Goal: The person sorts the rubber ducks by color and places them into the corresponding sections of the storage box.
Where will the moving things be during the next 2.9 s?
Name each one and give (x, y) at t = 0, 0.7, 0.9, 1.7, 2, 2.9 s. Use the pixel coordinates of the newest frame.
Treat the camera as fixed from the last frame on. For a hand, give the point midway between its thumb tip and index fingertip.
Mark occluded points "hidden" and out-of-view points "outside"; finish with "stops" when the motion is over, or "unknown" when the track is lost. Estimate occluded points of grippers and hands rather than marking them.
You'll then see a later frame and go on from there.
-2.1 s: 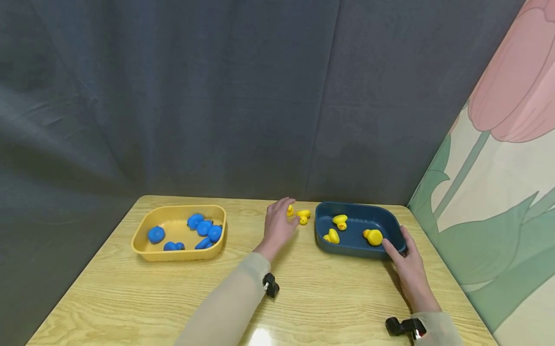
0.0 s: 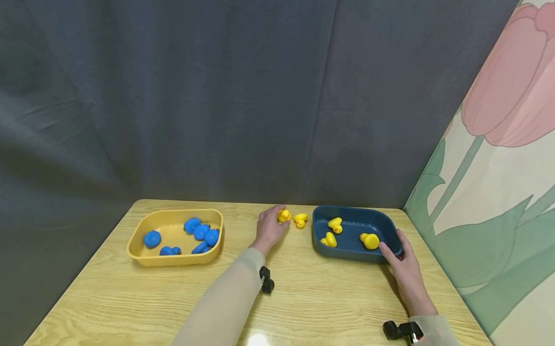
yellow rubber duck: (284, 216) (282, 219) (281, 219) (284, 220) (290, 220) (321, 227)
left hand: (294, 215) (291, 218) (290, 218) (293, 218) (299, 219) (330, 226)

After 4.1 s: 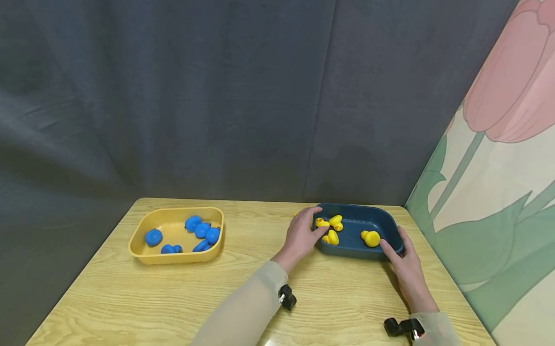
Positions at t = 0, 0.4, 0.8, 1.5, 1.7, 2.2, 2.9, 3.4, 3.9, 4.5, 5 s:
yellow rubber duck: hidden (303, 216) (303, 216) (301, 216) (301, 216) (300, 217) (301, 217) (301, 219) (298, 217) (300, 210) (317, 210)
left hand: (331, 217) (320, 213) (314, 211) (310, 212) (310, 213) (310, 214) (310, 218) (310, 219) (307, 218) (309, 211) (325, 212)

